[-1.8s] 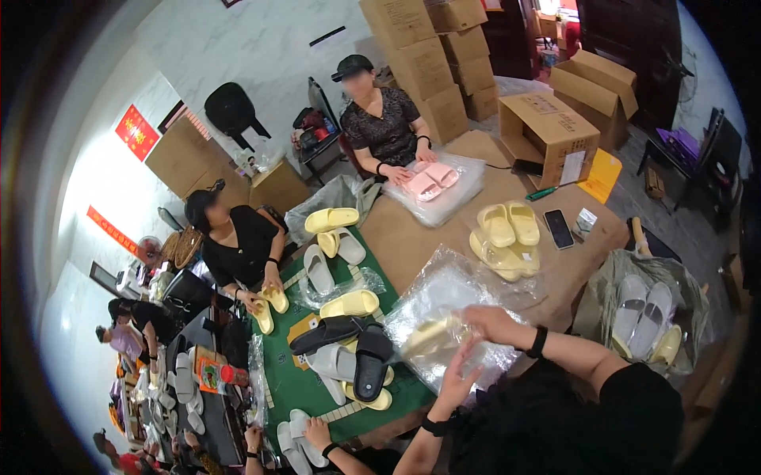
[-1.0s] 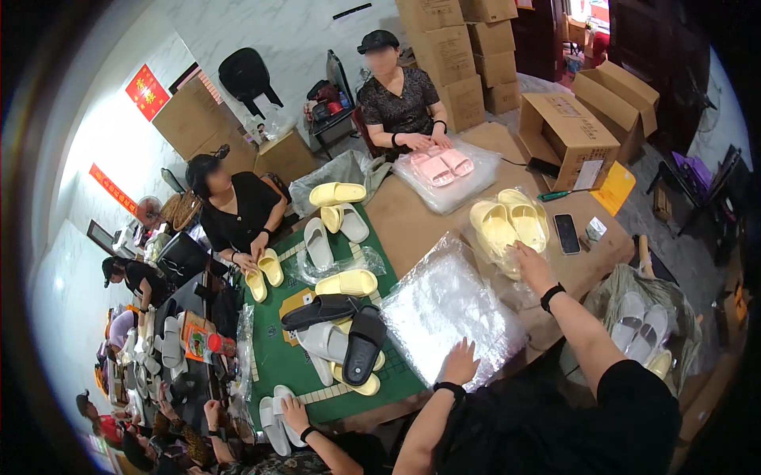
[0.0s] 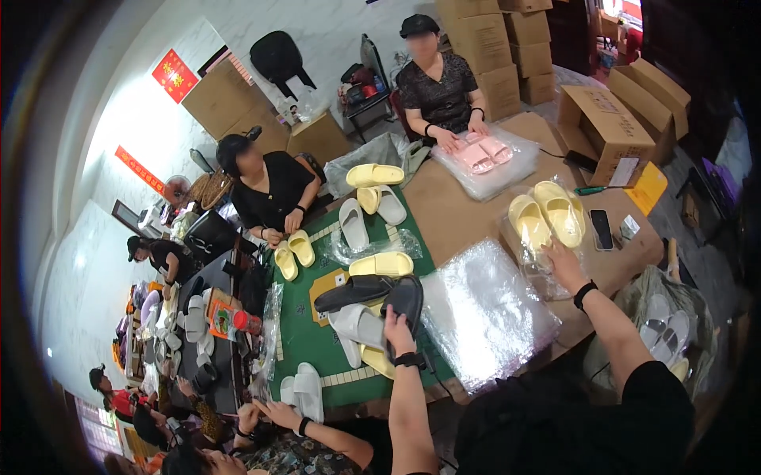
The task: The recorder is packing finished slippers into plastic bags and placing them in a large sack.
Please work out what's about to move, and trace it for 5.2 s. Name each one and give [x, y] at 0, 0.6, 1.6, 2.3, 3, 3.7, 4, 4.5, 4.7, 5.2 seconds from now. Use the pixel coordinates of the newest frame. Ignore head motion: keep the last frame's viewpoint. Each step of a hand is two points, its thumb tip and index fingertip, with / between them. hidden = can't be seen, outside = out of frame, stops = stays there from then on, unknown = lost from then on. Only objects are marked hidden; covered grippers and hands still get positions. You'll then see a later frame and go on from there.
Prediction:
bagged pair of yellow slippers: [547, 222] [549, 217] [684, 343] [670, 354] [669, 358] [671, 360] [681, 367] stops
stack of bagged yellow slippers: [552, 229] [552, 229] [552, 229] [552, 229] [543, 234] [564, 223] [659, 202] [659, 329] [647, 327] [655, 333]
pair of black slippers: [383, 302] [445, 289] [482, 291] stops
large green woven sack: [664, 327] [664, 327] [669, 341] [658, 351] [658, 351] [658, 351] [657, 348] [656, 363] stops
left hand: [402, 316]/[390, 307] [446, 299]/[433, 284] [622, 342]/[611, 315] [596, 290]/[580, 273] [531, 244]/[526, 245] [557, 209]/[552, 201] [646, 210]/[643, 191] [644, 302]/[648, 291] [624, 311]/[626, 306] [612, 337]/[612, 334]
right hand: [550, 260]/[543, 248] [555, 241]/[556, 231] [663, 350]/[671, 340] [638, 365]/[642, 364] [638, 364]/[643, 368] [636, 363]/[640, 362] [629, 356]/[631, 360] [616, 369]/[636, 355] [587, 375]/[592, 372] [604, 384]/[608, 384]

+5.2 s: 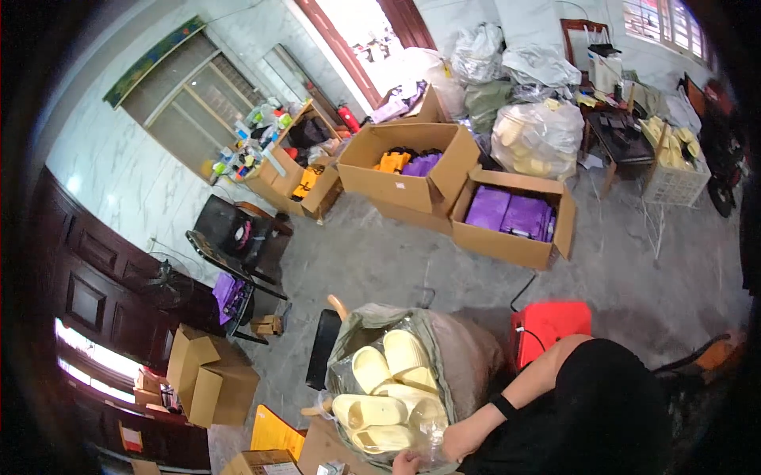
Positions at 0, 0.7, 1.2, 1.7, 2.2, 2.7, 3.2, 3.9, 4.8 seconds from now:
large green woven sack: [410, 374] [401, 392] [394, 400] [401, 396] [394, 412] [403, 415] [408, 416] [373, 420] [379, 435]
left hand: [419, 456]/[417, 453] [392, 471]/[392, 472] outside [391, 467]/[395, 472] outside outside outside outside [424, 448]/[428, 436]
right hand: [462, 463]/[459, 455] [463, 392]/[457, 388] [446, 383]/[444, 359] [390, 427]/[359, 420] [404, 428]/[390, 420] [344, 387]/[346, 383] [360, 380]/[363, 377] [333, 329]/[317, 315] [419, 317]/[423, 309]

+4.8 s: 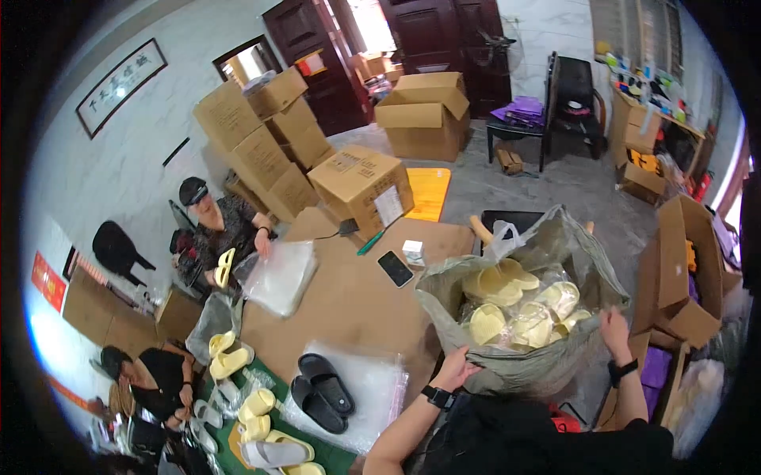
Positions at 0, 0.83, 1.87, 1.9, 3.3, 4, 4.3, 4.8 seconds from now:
pair of black slippers: [322, 392] [322, 392] [322, 392] [322, 392] [338, 390] [353, 368] [368, 399] [379, 417]
large green woven sack: [523, 309] [468, 332] stops
left hand: [468, 345]/[479, 346] [393, 414]/[399, 408] [399, 441]/[384, 436] [398, 441]/[384, 437] [413, 436]/[407, 425] [401, 428]/[392, 417] [390, 430]/[381, 422] [351, 429]/[339, 416]
right hand: [601, 318]/[604, 320] [406, 424]/[404, 415] [390, 383]/[385, 358] [390, 383]/[385, 358] [337, 397]/[341, 384] [366, 364]/[361, 356] [388, 396]/[381, 393] [397, 414]/[389, 412]

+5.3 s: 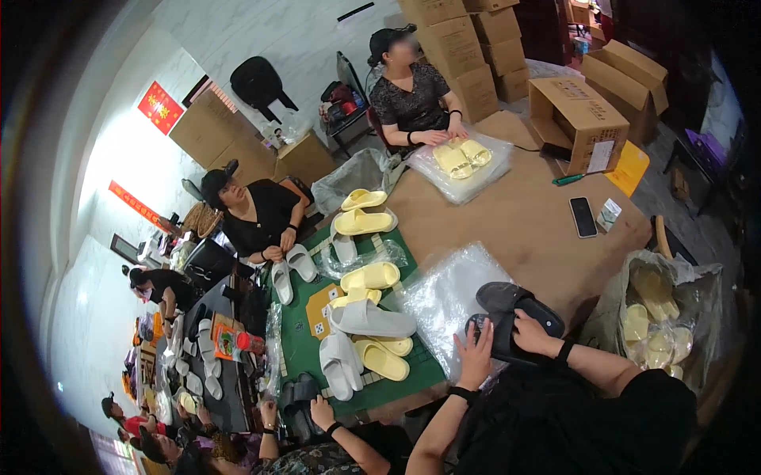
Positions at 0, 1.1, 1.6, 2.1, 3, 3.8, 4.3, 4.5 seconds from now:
pair of black slippers: [511, 323] [488, 307] [463, 314] [471, 319] [498, 294] [535, 265] [551, 264] [551, 264]
pair of gray slippers: [372, 321] [372, 321] [372, 321] [372, 321] [372, 321] [372, 321] [365, 315] [345, 312]
clear plastic bag: [466, 303] [467, 291] [466, 308] [473, 318] [495, 300] [536, 273] [551, 276] [551, 276]
left hand: [486, 353]/[489, 324] [467, 349]/[451, 335] [474, 354]/[477, 351] [491, 357]/[497, 354] [476, 362]/[482, 351] [407, 337]/[403, 335] [383, 322]/[365, 325] [367, 320]/[345, 325]
right hand: [514, 333]/[515, 326] [492, 324]/[496, 312] [469, 342]/[468, 330] [478, 348]/[475, 330] [528, 254]/[521, 247] [545, 306]/[542, 301] [516, 369]/[515, 363] [516, 362]/[512, 355]

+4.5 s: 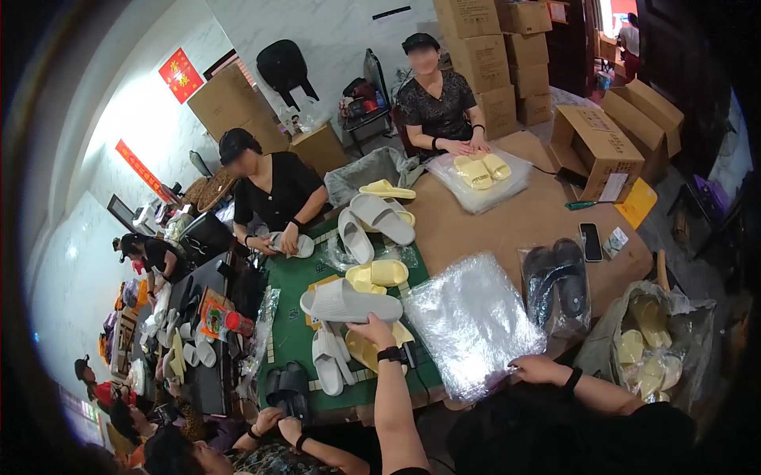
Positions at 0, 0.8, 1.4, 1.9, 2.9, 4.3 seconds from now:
pair of gray slippers: [350, 304] [475, 303] [491, 321] [495, 320] [524, 367] [496, 332]
left hand: [369, 315]/[346, 318] [418, 362]/[423, 335] [466, 361]/[462, 352] [477, 397]/[478, 384] [446, 356]/[446, 335] [457, 368]/[452, 351]
right hand: [514, 373]/[510, 366] [499, 325]/[497, 312] [517, 332]/[524, 318] [474, 346]/[472, 338] [515, 372]/[505, 368] [482, 348]/[486, 338]

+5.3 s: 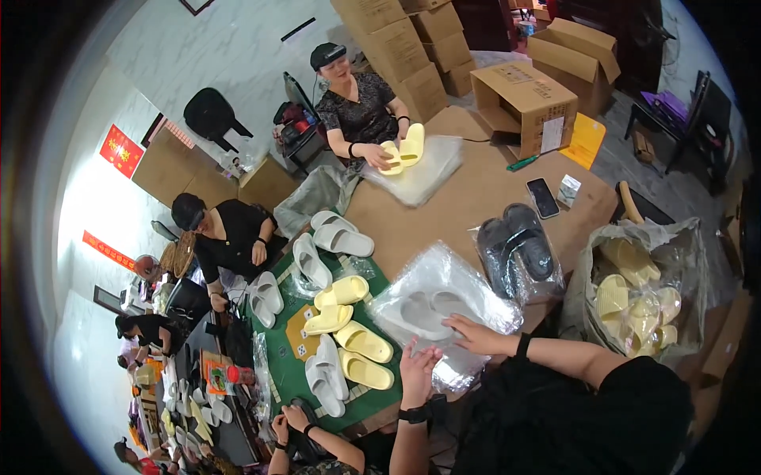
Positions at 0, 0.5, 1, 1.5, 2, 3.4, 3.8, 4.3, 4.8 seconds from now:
pair of gray slippers: [438, 316] [421, 309] [412, 325] [450, 235] [514, 232] stops
clear plastic bag: [440, 323] [432, 324] [428, 329] [450, 250] [512, 243] stops
left hand: [429, 352]/[417, 338] [399, 339]/[386, 326] [420, 343]/[405, 319] [424, 344]/[423, 332] [427, 347]/[428, 336] [429, 345]/[419, 326] [504, 361]/[491, 328] [496, 356]/[481, 333] [469, 370]/[460, 361]
right hand: [456, 347]/[446, 321] [460, 323]/[458, 318] [461, 320]/[443, 293] [480, 237]/[476, 231] [529, 261]/[530, 260] [435, 332]/[431, 326] [402, 360]/[397, 354] [413, 345]/[407, 338] [465, 286]/[471, 263]

